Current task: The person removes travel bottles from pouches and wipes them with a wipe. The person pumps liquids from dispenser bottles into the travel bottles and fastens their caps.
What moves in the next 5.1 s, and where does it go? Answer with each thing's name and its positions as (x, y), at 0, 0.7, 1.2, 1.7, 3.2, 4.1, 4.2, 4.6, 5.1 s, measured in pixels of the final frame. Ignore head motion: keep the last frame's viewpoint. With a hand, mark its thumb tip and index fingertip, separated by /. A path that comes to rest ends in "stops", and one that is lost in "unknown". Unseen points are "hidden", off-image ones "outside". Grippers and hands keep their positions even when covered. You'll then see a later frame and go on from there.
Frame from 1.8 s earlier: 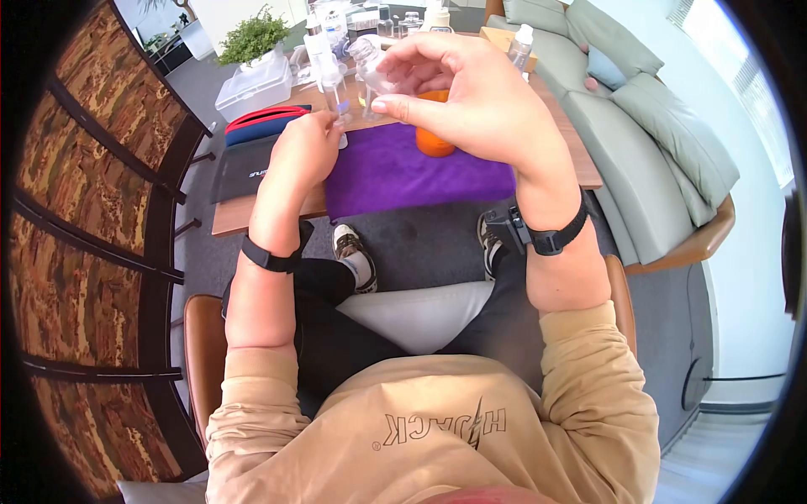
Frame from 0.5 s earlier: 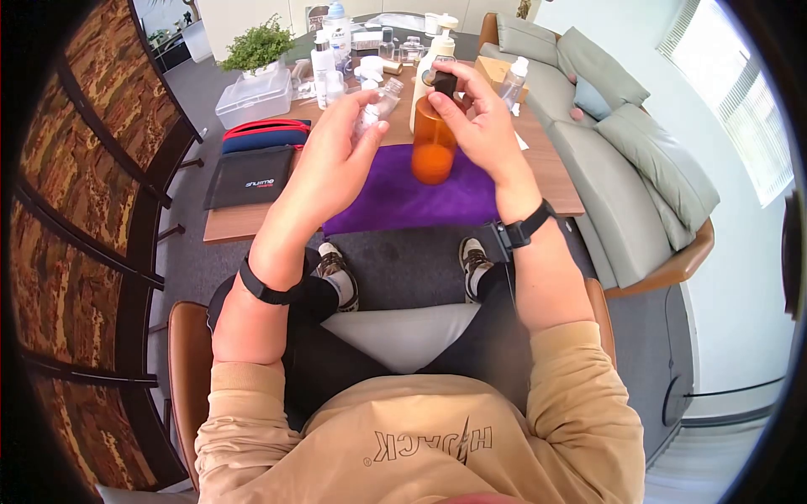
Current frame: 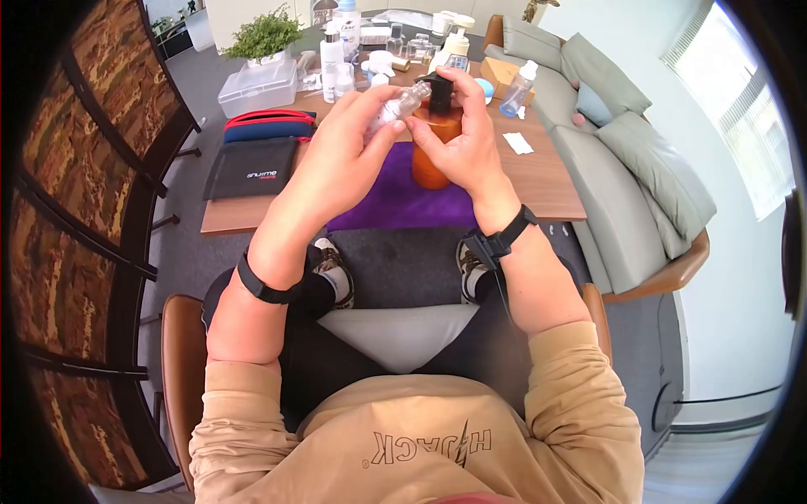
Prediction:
right hand: (408, 123)/(441, 69) (406, 124)/(443, 74) (408, 126)/(449, 78) (412, 124)/(454, 79) stops

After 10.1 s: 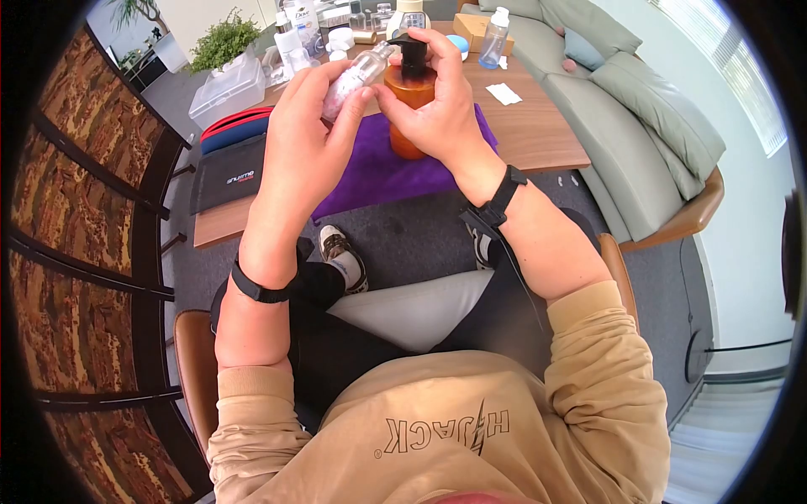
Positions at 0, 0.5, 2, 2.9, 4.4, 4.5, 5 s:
small clear travel bottle with pink label: (356, 77) (355, 78) (356, 78) (350, 78) (245, 102) (248, 100) (283, 112)
small translucent white bottle cap: hidden hidden hidden hidden (310, 135) (299, 119) (282, 66)
left hand: (368, 91)/(350, 67) (367, 91)/(349, 67) (367, 92)/(349, 68) (360, 89)/(342, 65) (257, 113)/(239, 102) (259, 115)/(240, 104) (287, 130)/(273, 116)
right hand: (373, 92)/(410, 34) (374, 91)/(409, 34) (373, 92)/(410, 34) (373, 92)/(410, 34) (313, 137)/(304, 123) (301, 123)/(294, 109) (289, 70)/(296, 49)

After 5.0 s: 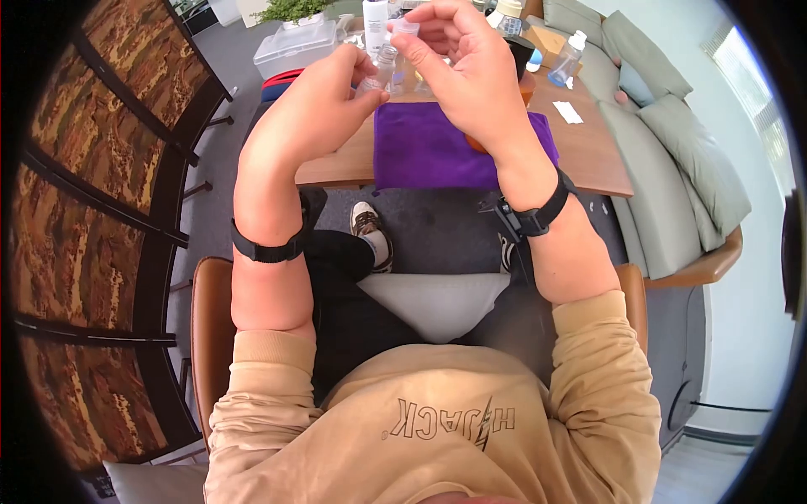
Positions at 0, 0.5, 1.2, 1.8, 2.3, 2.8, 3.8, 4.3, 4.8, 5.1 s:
small clear travel bottle with pink label: (377, 76) (386, 73) (398, 71) (393, 62) (396, 63) (406, 71) (367, 66) (359, 82) (369, 91) (369, 91)
small translucent white bottle cap: (402, 30) (398, 41) (411, 37) (401, 28) (405, 30) (422, 39) (366, 41) (355, 66) (364, 66) (364, 66)
left hand: (379, 94)/(364, 77) (390, 85)/(378, 67) (405, 82)/(391, 64) (397, 71)/(384, 52) (400, 74)/(390, 56) (411, 75)/(393, 57) (372, 70)/(350, 59) (362, 95)/(343, 78) (375, 52)/(340, 19) (401, 43)/(394, 17)
right hand: (410, 36)/(418, 18) (398, 51)/(401, 38) (400, 50)/(424, 40) (405, 43)/outside (410, 40)/outside (408, 41)/(424, 10) (433, 36)/outside (583, 20)/outside (623, 31)/(635, 11) (642, 30)/(648, 14)

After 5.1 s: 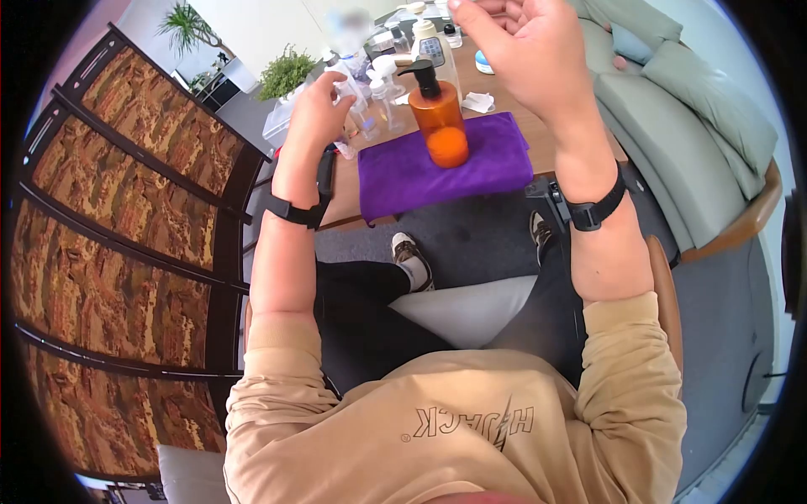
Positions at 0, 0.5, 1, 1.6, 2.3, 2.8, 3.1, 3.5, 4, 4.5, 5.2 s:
clear spray bottle with blue sticker: (362, 117) (331, 125) (362, 136) (379, 133) (383, 115) (417, 39) (413, 44) (395, 70) (379, 96) (379, 92) (385, 107)
white spray top with dip tube: (344, 86) (285, 97) (296, 123) (304, 126) (290, 136) (304, 146) (345, 155) (366, 164) (341, 166) hidden hidden
left hand: (353, 99)/(342, 79) (287, 99)/(285, 77) (296, 119)/(291, 95) (308, 129)/(303, 97) (271, 108)/(294, 141) (305, 141)/(291, 143) (349, 155)/(332, 155) (374, 178)/(352, 174) (379, 141)/(353, 101) (379, 119)/(361, 92) (377, 126)/(363, 97)
right hand: (456, 2)/outside (396, 60)/(401, 34) (341, 166)/(338, 124) (355, 163)/(351, 121) (373, 148)/(367, 107) (409, 78)/(410, 38) (408, 80)/(408, 40) (390, 94)/(393, 64) (359, 111)/(360, 86) (409, 64)/(424, 13) (403, 121)/(403, 65)

